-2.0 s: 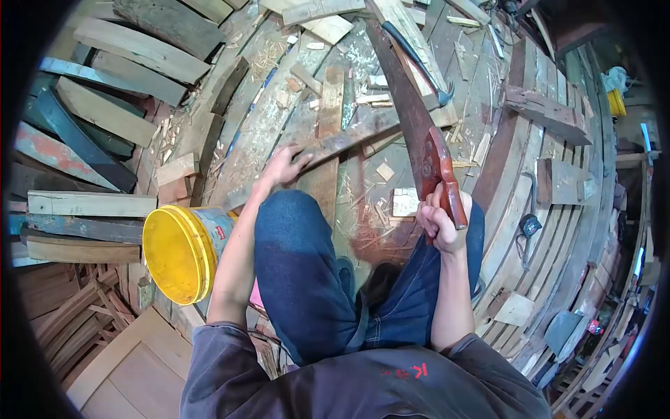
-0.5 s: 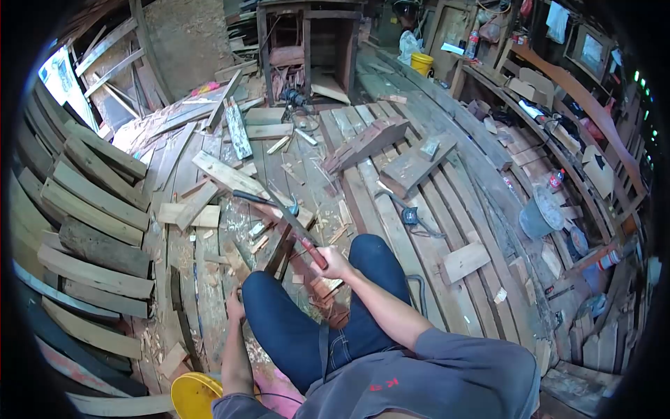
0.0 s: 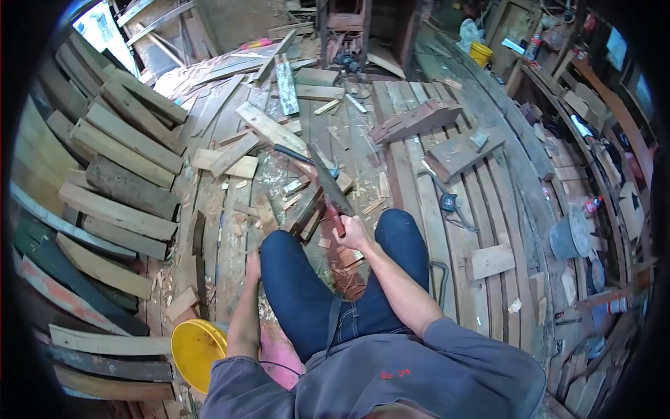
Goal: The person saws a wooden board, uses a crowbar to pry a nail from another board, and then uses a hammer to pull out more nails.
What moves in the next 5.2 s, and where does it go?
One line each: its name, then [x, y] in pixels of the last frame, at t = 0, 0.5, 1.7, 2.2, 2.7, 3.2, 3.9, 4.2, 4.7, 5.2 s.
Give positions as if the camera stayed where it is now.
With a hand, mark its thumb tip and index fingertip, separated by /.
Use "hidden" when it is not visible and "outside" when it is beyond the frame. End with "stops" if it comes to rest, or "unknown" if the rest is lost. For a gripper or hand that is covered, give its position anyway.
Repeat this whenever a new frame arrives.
hand saw with red-brown handle: [330, 191] [291, 208] [278, 228] [276, 229] [278, 234] stops
narrow weathered wooden board: [297, 218] [266, 216] [239, 243] [240, 239] [238, 237] [235, 243] [235, 243] [235, 243] [235, 243] [238, 251]
left hand: [263, 255]/[259, 246] [270, 271]/[269, 272] [250, 298]/[251, 302] [258, 302]/[258, 305] [245, 287]/[245, 288] [210, 252]/[213, 253] [268, 221]/[266, 229] [195, 205]/[197, 212] [236, 274]/[235, 277] [267, 298]/[261, 299]
right hand: [335, 228]/[343, 228] [315, 247]/[321, 242] [307, 269]/[308, 264] [308, 282]/[306, 277] [307, 248]/[309, 243] [339, 206]/[337, 209] [311, 223]/[312, 226] [292, 179]/[292, 184] [307, 254]/[312, 253] [307, 252]/[311, 249]

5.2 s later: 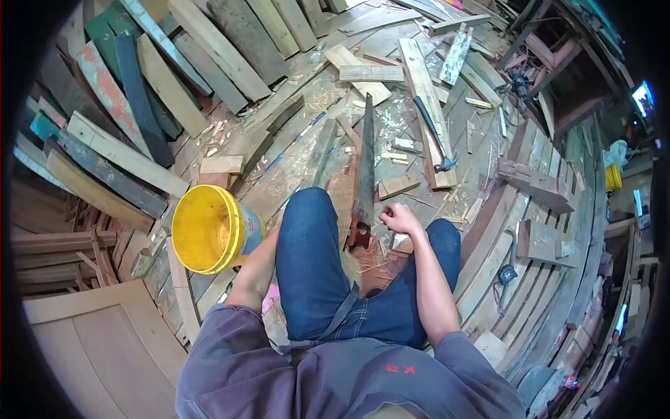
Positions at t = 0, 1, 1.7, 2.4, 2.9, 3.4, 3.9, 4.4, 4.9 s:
hand saw with red-brown handle: [364, 178] [364, 178] [364, 178] [365, 180] [343, 153] [308, 152] [317, 142] [312, 150] [312, 150]
narrow weathered wooden board: [317, 162] [390, 182] [370, 170] [398, 146] [397, 140] [385, 151] [343, 189] [338, 197] [360, 198]
left hand: [305, 218]/[297, 214] [357, 189]/[370, 165] [398, 200]/[412, 188] [359, 224]/[351, 214] [333, 164]/[325, 164] [289, 171]/[285, 164] [281, 183]/[274, 183] [302, 153]/[297, 147] [313, 223]/[317, 216]
right hand: [380, 216]/[384, 216] [466, 187]/[475, 195] [398, 214]/[405, 199] [418, 197]/[432, 185] [417, 198]/[432, 183] [412, 205]/[424, 192] [389, 223]/[395, 206] [389, 222]/[391, 208] [361, 196]/[359, 192]

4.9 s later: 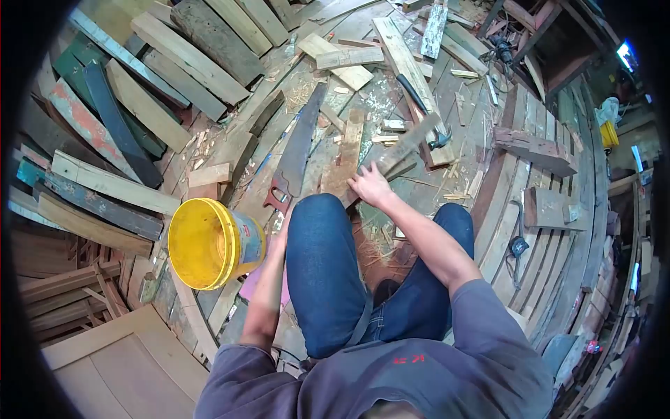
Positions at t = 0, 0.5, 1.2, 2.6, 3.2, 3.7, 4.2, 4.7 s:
narrow weathered wooden board: [356, 189] [332, 165] [346, 147] stops
claw hammer with dark handle: [421, 107] [421, 107] [421, 107] [410, 121] [520, 154] [492, 279] [450, 281] [458, 348]
left hand: [309, 222]/[313, 214] [321, 250]/[321, 244] [286, 169]/[286, 169] [342, 184]/[325, 165] [337, 181]/[324, 168] [342, 126]/[342, 125] [414, 166]/[416, 164] [410, 165]/[411, 163]
right hand: [356, 186]/[354, 182] [323, 207]/[315, 199] [383, 182]/[388, 171] [419, 142]/[420, 135] [509, 143]/[505, 152] [493, 259]/[490, 267] [450, 289]/[450, 295] [457, 348]/[456, 355]

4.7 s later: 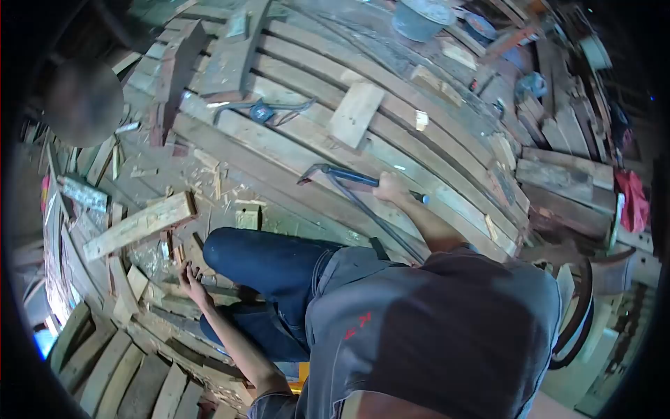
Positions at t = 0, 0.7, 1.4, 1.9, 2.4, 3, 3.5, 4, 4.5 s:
claw hammer with dark handle: [372, 182] [377, 153] [377, 156] [377, 156] [377, 156] [377, 156] [375, 172] [242, 178] [191, 215]
left hand: [187, 268]/[186, 261] [187, 270]/[186, 265] [188, 273]/[186, 268] [162, 166]/[159, 160] [364, 136]/[368, 114] [362, 148]/[361, 129] [375, 177]/[355, 168] [243, 215]/[242, 228] [201, 257]/[217, 273]
right hand: [371, 188]/[381, 183] [380, 167]/[388, 154] [439, 164]/[455, 163] [450, 164]/[468, 157] [449, 164]/[469, 159] [449, 165]/[467, 158] [449, 164]/[468, 157] [465, 154]/[463, 154] [486, 115]/[441, 90]

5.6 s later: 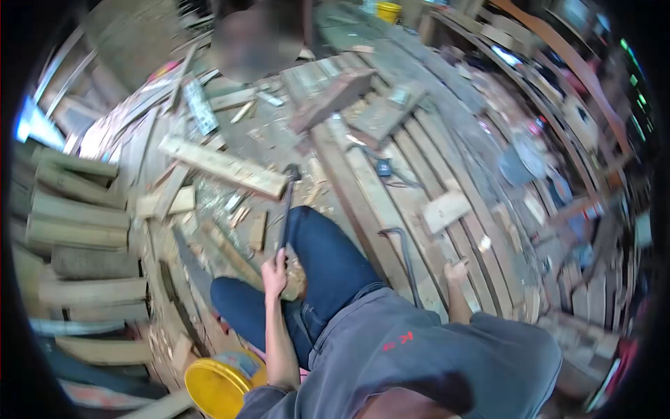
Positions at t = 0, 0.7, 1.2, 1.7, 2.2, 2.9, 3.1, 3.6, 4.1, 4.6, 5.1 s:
claw hammer with dark handle: [286, 222] [303, 211] [328, 218] [307, 221] [284, 226] [285, 211] [284, 209] [264, 206] [227, 215] [223, 218] [212, 229]
short hooked steel crowbar: [381, 161] [381, 161] [381, 161] [378, 158] [375, 158] [387, 152] [393, 141] [337, 129] [269, 194] [248, 207] [264, 249]
left hand: [281, 251]/[284, 260] [294, 249]/[300, 259] [310, 255]/[313, 260] [295, 258]/[299, 269] [282, 263]/[287, 268] [281, 252]/[287, 260] [279, 251]/[285, 260] [264, 247]/[271, 254] [243, 256]/[253, 262] [242, 260]/[252, 266] [231, 261]/[245, 263]
right hand: [449, 262]/[464, 258] [300, 228]/[303, 233] [335, 238]/[329, 237] [398, 177]/[405, 162] [395, 180]/[399, 176] [413, 155]/[417, 154] [412, 151]/[414, 155] [310, 140]/[316, 158] [247, 209]/[253, 217] [233, 235]/[229, 236] [245, 251]/[248, 248]

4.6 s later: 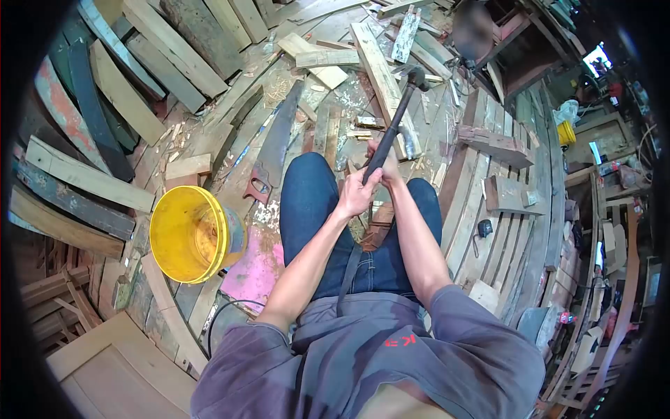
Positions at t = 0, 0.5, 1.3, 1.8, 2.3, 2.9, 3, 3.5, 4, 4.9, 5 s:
claw hammer with dark handle: [394, 128] [381, 123] [390, 141] [402, 160] [397, 163] [387, 168] [387, 168] [374, 174] [384, 166] [395, 159] [388, 161]
short hooked steel crowbar: [396, 141] [372, 180] [362, 200] [367, 201] [369, 198] [378, 194] [381, 193] [380, 196] [367, 202] [363, 207] [362, 209]
left hand: [379, 171]/[377, 184] [373, 161]/[377, 176] [372, 160]/[370, 176] [384, 173]/[374, 179] [394, 166]/[381, 157] [397, 193]/[401, 185] [393, 193]/[400, 183] [385, 194]/[379, 183] [370, 188]/[360, 184] [372, 229]/[363, 231] [369, 224]/[368, 238]
right hand: [371, 144]/[367, 141] [368, 166]/[371, 167] [370, 197]/[374, 155] [368, 192]/[381, 166] [366, 186]/[381, 163] [376, 181]/[383, 163] [376, 186]/[383, 163] [374, 196]/[372, 168] [392, 166]/[378, 156] [397, 171]/[392, 156] [385, 167]/[383, 173]

